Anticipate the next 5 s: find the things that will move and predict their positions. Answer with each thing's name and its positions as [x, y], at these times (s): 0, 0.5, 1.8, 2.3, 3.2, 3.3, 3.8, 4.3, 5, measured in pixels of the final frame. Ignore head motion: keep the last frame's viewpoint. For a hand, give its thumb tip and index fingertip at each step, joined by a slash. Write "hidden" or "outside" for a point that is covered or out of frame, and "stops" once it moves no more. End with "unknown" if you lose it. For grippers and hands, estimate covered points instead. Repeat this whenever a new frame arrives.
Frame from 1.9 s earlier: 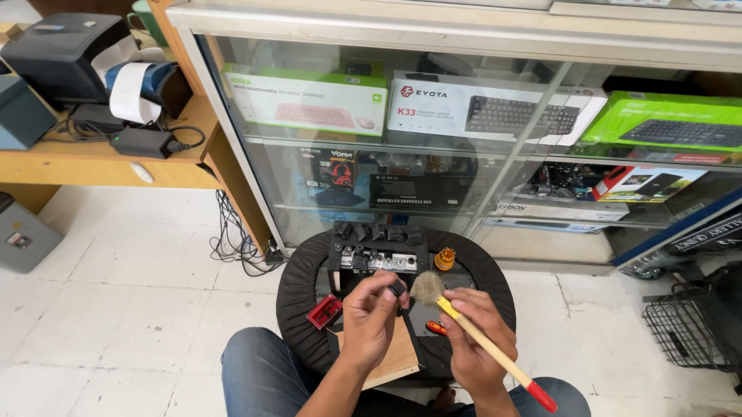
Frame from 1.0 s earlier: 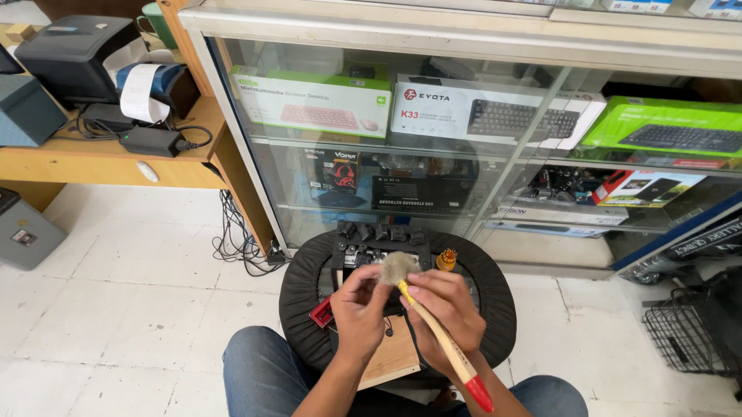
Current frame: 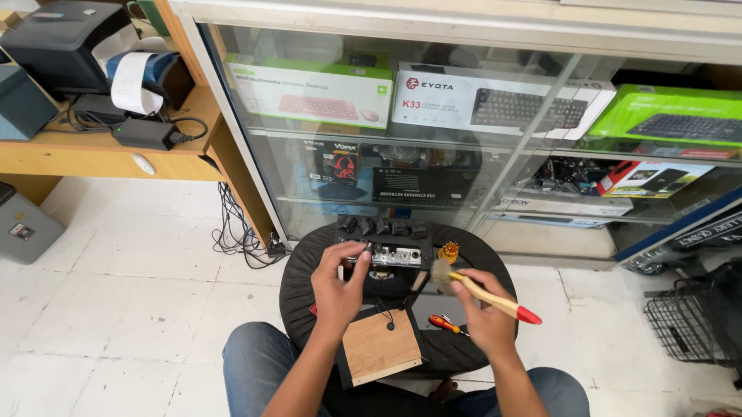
wooden paintbrush with red tip: [485, 294] [507, 330] [528, 330] [537, 320] [492, 343] [495, 355] [450, 341] [446, 335] [439, 329]
small black knob: hidden [443, 287] [459, 306] [453, 297] [409, 289] [411, 290] [404, 280] hidden hidden
left hand: [366, 255]/[365, 248] [398, 247]/[397, 243] [468, 314]/[462, 302] [463, 313]/[453, 292] [409, 297]/[415, 278] [411, 299]/[416, 278] [406, 288]/[403, 275] [406, 285]/[404, 275] [398, 278]/[396, 267]
right hand: [456, 284]/[457, 272] [487, 317]/[490, 312] [505, 311]/[509, 307] [495, 305]/[501, 291] [450, 315]/[458, 303] [451, 323]/[466, 315] [422, 311]/[428, 302] [417, 305]/[425, 300] [409, 304]/[415, 295]

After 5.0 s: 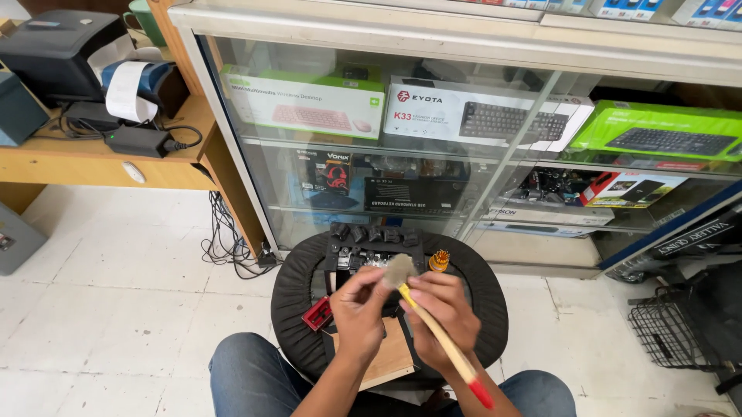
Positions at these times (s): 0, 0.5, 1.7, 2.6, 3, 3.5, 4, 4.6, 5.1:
wooden paintbrush with red tip: [436, 328] [459, 308] [415, 311] [482, 317] [519, 330] [530, 341] [508, 329] [450, 319] [453, 333]
small black knob: hidden [382, 268] [362, 267] [342, 256] hidden hidden hidden hidden hidden
small black knob: [438, 289] [438, 289] [438, 289] [438, 289] [438, 289] [436, 292] [432, 296] [399, 292] [393, 289]
left hand: [394, 280]/[392, 271] [377, 275]/[378, 264] [362, 273]/[362, 266] [341, 264]/[339, 253] [437, 315]/[441, 302] [438, 298]/[436, 297] [431, 301]/[429, 298] [398, 298]/[398, 293] [397, 297]/[397, 294]
right hand: [407, 305]/[412, 296] [423, 286]/[433, 275] [386, 299]/[388, 288] [464, 303]/[470, 299] [505, 309]/[512, 311] [516, 320]/[518, 321] [479, 311]/[487, 300] [421, 309]/[424, 301] [417, 318]/[424, 307]

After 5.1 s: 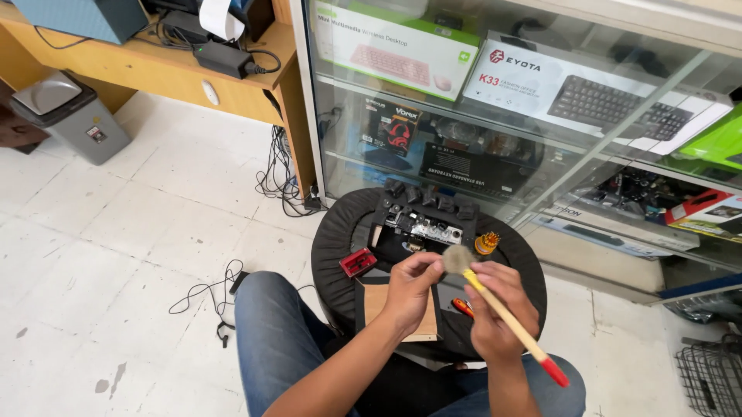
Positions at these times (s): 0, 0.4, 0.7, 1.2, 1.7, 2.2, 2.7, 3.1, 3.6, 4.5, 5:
wooden paintbrush with red tip: [502, 312] [476, 298] [495, 298] [505, 305] [515, 317] [536, 307] [499, 292] [512, 287] [486, 307] [484, 279] [484, 283]
small black knob: [441, 256] [437, 252] [434, 250] [445, 258] [449, 249] [444, 262] [440, 260] [436, 259] [425, 263] [408, 268] [409, 239]
left hand: [444, 264]/[444, 261] [427, 255]/[427, 252] [429, 254]/[433, 249] [449, 268]/[447, 247] [443, 254]/[449, 240] [440, 258]/[434, 269] [431, 253]/[428, 262] [437, 255]/[432, 264] [432, 262]/[434, 273] [407, 270]/[402, 259] [413, 246]/[415, 231]
right hand: [467, 288]/[478, 279] [444, 278]/[449, 266] [459, 273]/[467, 258] [470, 278]/[482, 263] [482, 283]/[498, 277] [487, 280]/[498, 278] [457, 272]/[462, 269] [478, 262]/[475, 258] [453, 283]/[456, 281] [492, 283]/[494, 267] [455, 253]/[451, 245]

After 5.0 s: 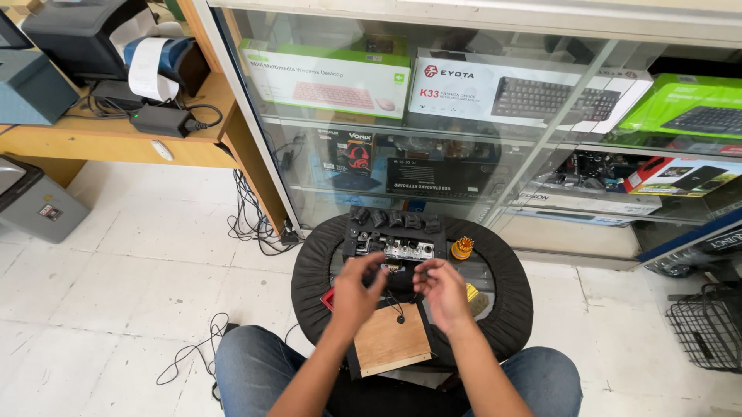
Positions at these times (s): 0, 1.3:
left hand: [387, 271]/[385, 256] [365, 240]/[371, 228]
right hand: [430, 269]/[425, 261] [393, 247]/[389, 233]

